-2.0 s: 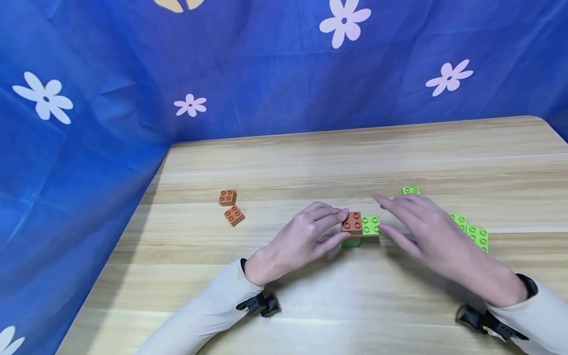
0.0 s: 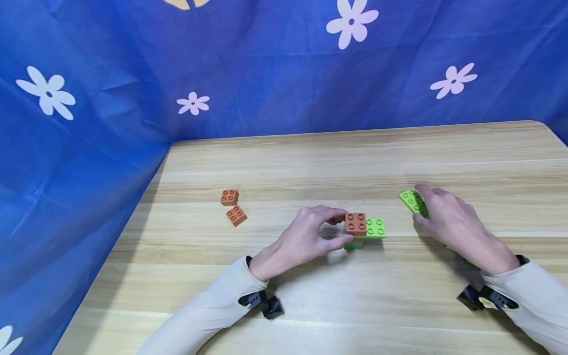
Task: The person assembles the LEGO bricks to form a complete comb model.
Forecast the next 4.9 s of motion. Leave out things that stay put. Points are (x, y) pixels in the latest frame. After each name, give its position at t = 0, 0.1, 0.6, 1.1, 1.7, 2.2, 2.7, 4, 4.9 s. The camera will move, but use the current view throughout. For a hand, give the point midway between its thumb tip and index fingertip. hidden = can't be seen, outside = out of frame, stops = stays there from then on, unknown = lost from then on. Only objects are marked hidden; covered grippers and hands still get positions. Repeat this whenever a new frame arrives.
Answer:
lime green 2x4 LEGO plate: (414, 202) (413, 203) (413, 203) (412, 202) (412, 201) (409, 200) (406, 201) (398, 201) (392, 204)
right hand: (402, 201) (404, 201) (409, 211) (408, 208) (407, 204) (406, 203) (402, 204) (393, 204) (387, 207)

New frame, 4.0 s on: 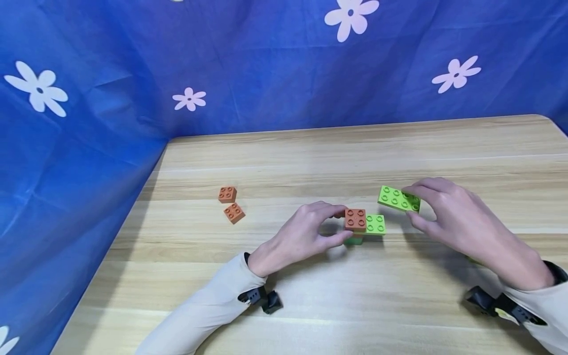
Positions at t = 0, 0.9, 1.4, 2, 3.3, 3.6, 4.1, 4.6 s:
lime green 2x4 LEGO plate: (399, 199) (393, 202) (390, 203) (386, 205) (372, 212) (370, 212) (367, 216) (367, 216)
right hand: (393, 201) (387, 205) (384, 207) (380, 210) (365, 215) (363, 215) stops

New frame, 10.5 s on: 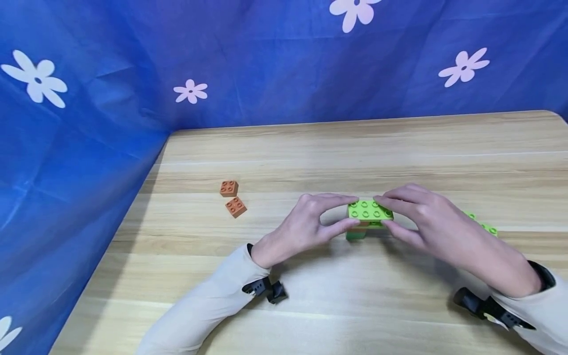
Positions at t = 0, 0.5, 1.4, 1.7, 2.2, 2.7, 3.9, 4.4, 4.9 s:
left hand: (344, 212) (343, 205) (340, 205) (339, 204) (335, 203) (315, 202) (238, 200) (224, 205) (221, 208)

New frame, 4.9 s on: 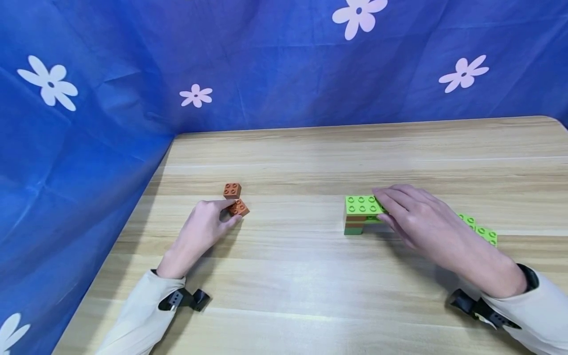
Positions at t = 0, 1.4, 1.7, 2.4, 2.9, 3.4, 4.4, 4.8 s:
orange 2x2 LEGO brick: (239, 208) (291, 201) (300, 197) (313, 193) (320, 192) (332, 193) (358, 197) (362, 197)
left hand: (224, 210) (275, 202) (284, 198) (297, 194) (305, 194) (316, 194) (339, 199) (341, 200)

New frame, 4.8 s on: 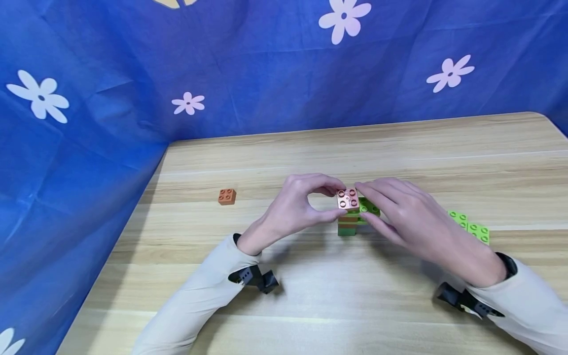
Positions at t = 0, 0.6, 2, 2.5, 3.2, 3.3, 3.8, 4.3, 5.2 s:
right hand: (344, 200) (336, 199) (335, 199) (335, 199) (336, 200) (336, 200) (337, 200) (338, 201) (419, 211)

